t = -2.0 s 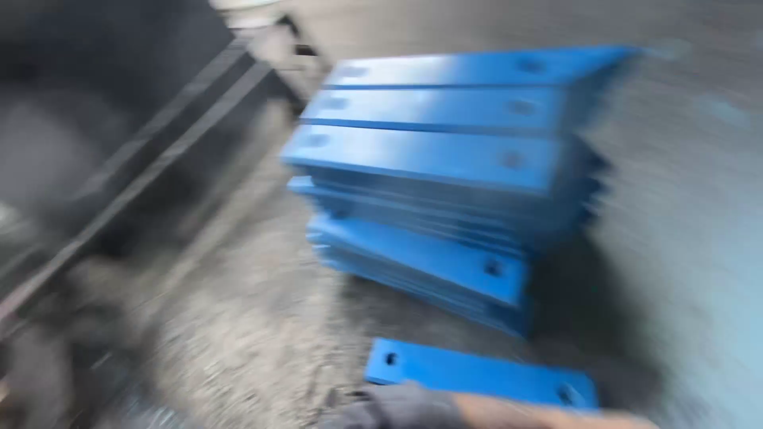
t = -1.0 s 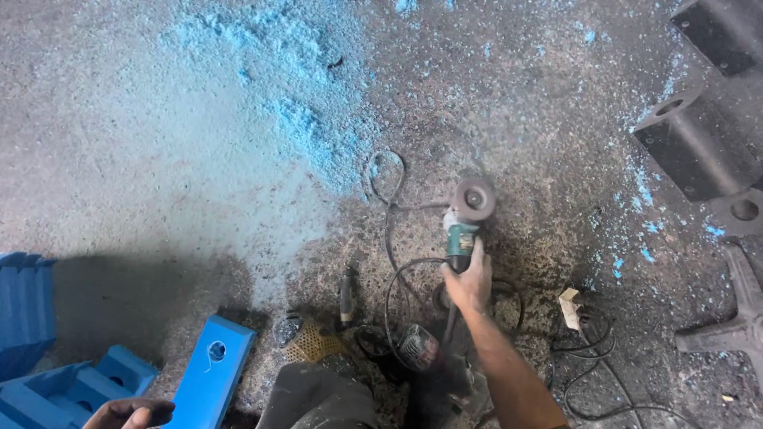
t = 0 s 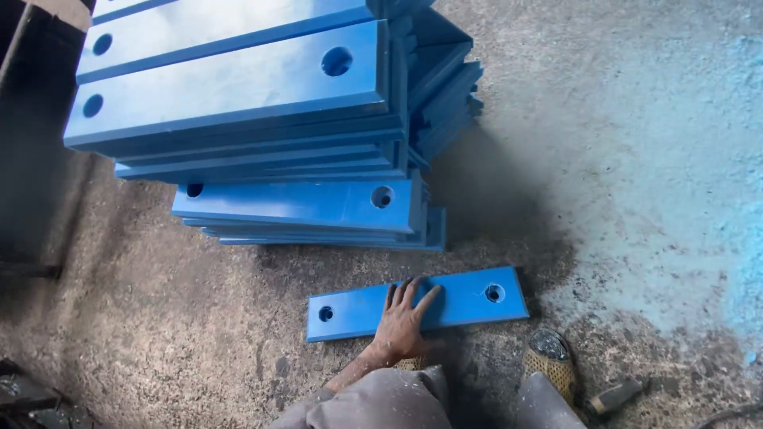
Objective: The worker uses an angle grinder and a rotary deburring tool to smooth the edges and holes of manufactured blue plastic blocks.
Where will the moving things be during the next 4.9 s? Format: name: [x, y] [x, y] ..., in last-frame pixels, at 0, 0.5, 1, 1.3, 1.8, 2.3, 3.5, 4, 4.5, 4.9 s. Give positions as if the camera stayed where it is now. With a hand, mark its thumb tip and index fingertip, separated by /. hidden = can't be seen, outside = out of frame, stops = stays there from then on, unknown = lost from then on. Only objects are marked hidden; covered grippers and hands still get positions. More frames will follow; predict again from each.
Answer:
small handheld deburring tool: [618, 394] [618, 394] [622, 383] [598, 334] [552, 290] [570, 297] [627, 340] [751, 297] [531, 313] [494, 280]
blue plastic block with two holes: [417, 304] [385, 309] [418, 297] [447, 290] [449, 296] [453, 296] [451, 300] [539, 297] [557, 296] [594, 290]
left hand: [440, 343]/[436, 283] [439, 331]/[443, 274] [457, 320]/[465, 261] [484, 321]/[496, 264] [487, 324]/[488, 263] [481, 325]/[487, 264] [448, 324]/[453, 261] [527, 321]/[531, 262] [448, 321]/[444, 262] [483, 321]/[466, 258]
right hand: [615, 400]/[648, 388] [577, 421]/[594, 410] [601, 371]/[635, 381] [594, 336]/[602, 318] [557, 297]/[558, 289] [572, 304]/[595, 310] [632, 321]/[615, 322] [715, 299]/[719, 296] [529, 318]/[531, 301] [506, 292]/[503, 279]

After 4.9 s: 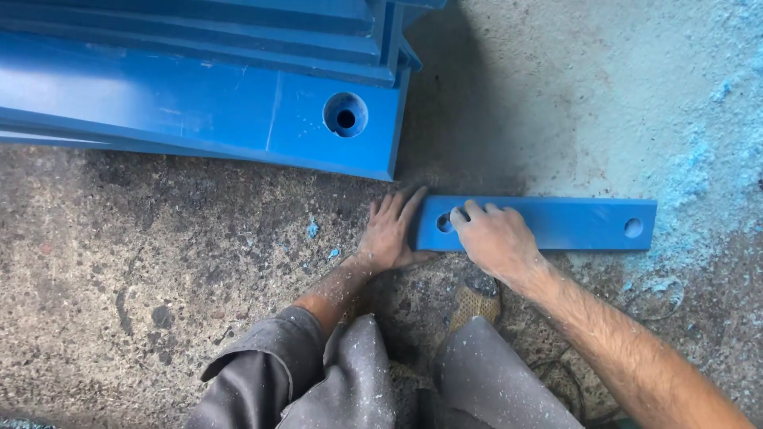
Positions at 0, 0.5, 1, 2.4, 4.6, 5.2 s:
small handheld deburring tool: [455, 219] [467, 224] [453, 241] [538, 271] [500, 265] [575, 277]
blue plastic block with two holes: [534, 224] [536, 223] [538, 224] [476, 226] [85, 339] [85, 339]
blue plastic block with two holes: hidden hidden hidden hidden outside [393, 255]
left hand: [431, 259]/[423, 188] [426, 258]/[421, 190] [425, 265]/[422, 195] [371, 278]/[378, 199] [62, 199]/outside [409, 294]/[433, 220]
right hand: [467, 234]/[464, 218] [472, 238]/[486, 245] [441, 221]/[436, 233] [537, 260]/[536, 256] [500, 262]/[498, 264] [569, 279]/[577, 255]

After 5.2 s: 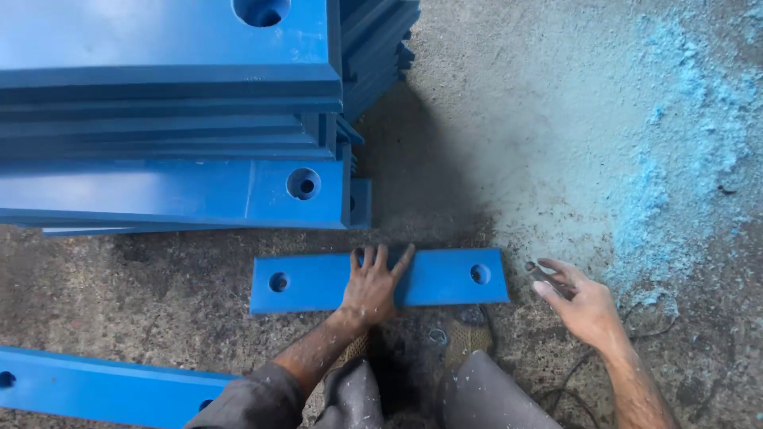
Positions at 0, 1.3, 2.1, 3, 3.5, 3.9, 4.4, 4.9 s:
small handheld deburring tool: [548, 279] [510, 264] [525, 288] [485, 277] [462, 270] [436, 262] [435, 257] [424, 268]
blue plastic block with two holes: [379, 280] [387, 265] [390, 266] [458, 256] [497, 251] [487, 248] stops
left hand: [398, 314]/[409, 244] [420, 297]/[408, 234] [409, 296]/[402, 232] [410, 256]/[417, 238] [397, 297]/[386, 234] stops
right hand: [542, 282]/[548, 259] [511, 274]/[526, 273] [526, 271]/[508, 271] unknown

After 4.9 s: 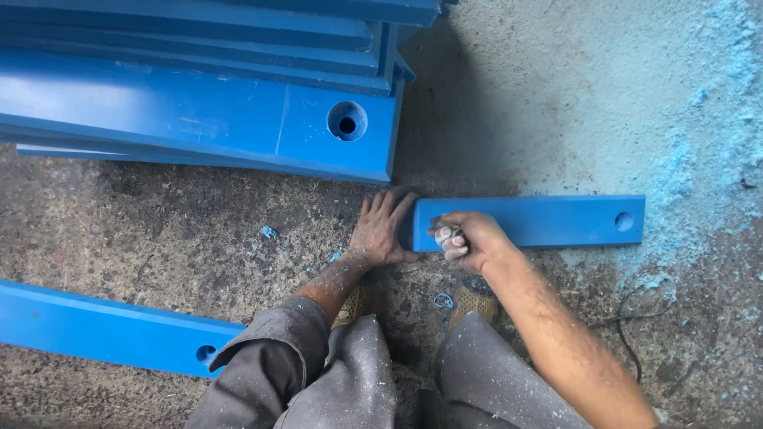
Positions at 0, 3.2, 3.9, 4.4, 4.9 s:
small handheld deburring tool: [448, 234] [487, 246] [572, 256] [544, 255] [534, 272]
blue plastic block with two holes: [529, 223] [109, 336] stops
blue plastic block with two holes: hidden outside [381, 273] [409, 242] [412, 241]
left hand: [412, 263]/[412, 191] [41, 71]/outside [376, 309]/[403, 237] [426, 275]/[427, 208] [425, 275]/[428, 211]
right hand: [444, 219]/[434, 232] [486, 249]/[472, 248] [576, 259]/[569, 254] [539, 261]/[547, 251] [534, 274]/[547, 284]

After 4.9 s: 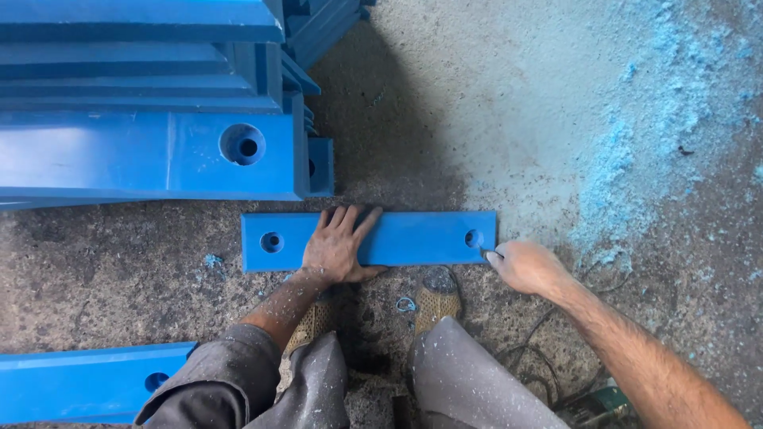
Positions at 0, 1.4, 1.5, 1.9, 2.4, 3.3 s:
small handheld deburring tool: [490, 254] [489, 226] [536, 219] [495, 228] [383, 228] [373, 250]
blue plastic block with two holes: [370, 240] [369, 236] [369, 234] [440, 219] [460, 216] [459, 215]
left hand: [380, 272]/[376, 208] [350, 273]/[349, 203] [329, 271]/[317, 196] [393, 257]/[387, 196] [364, 265]/[349, 197] [362, 269]/[350, 198]
right hand: [490, 256]/[503, 264] [481, 229]/[492, 224] [524, 219]/[531, 224] [495, 234]/[495, 228] [392, 241]/[387, 225] [362, 230]/[366, 248]

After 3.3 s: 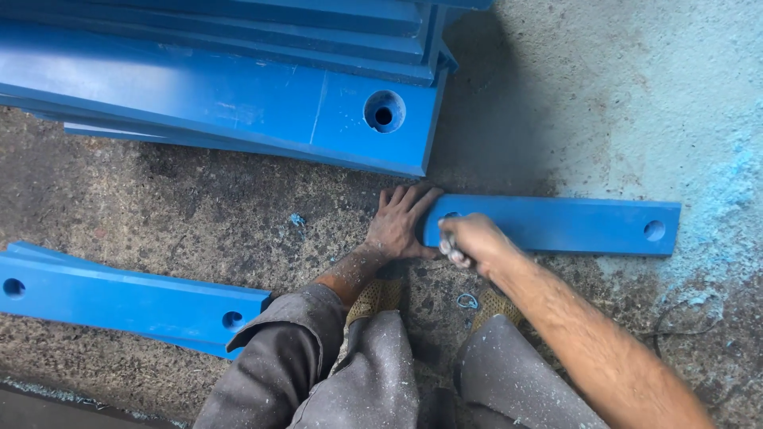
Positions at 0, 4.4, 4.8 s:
small handheld deburring tool: [451, 243] hidden [507, 244]
blue plastic block with two holes: [551, 225] [158, 315] [158, 315]
left hand: [435, 260]/[437, 188] [167, 22]/outside [130, 71]/outside

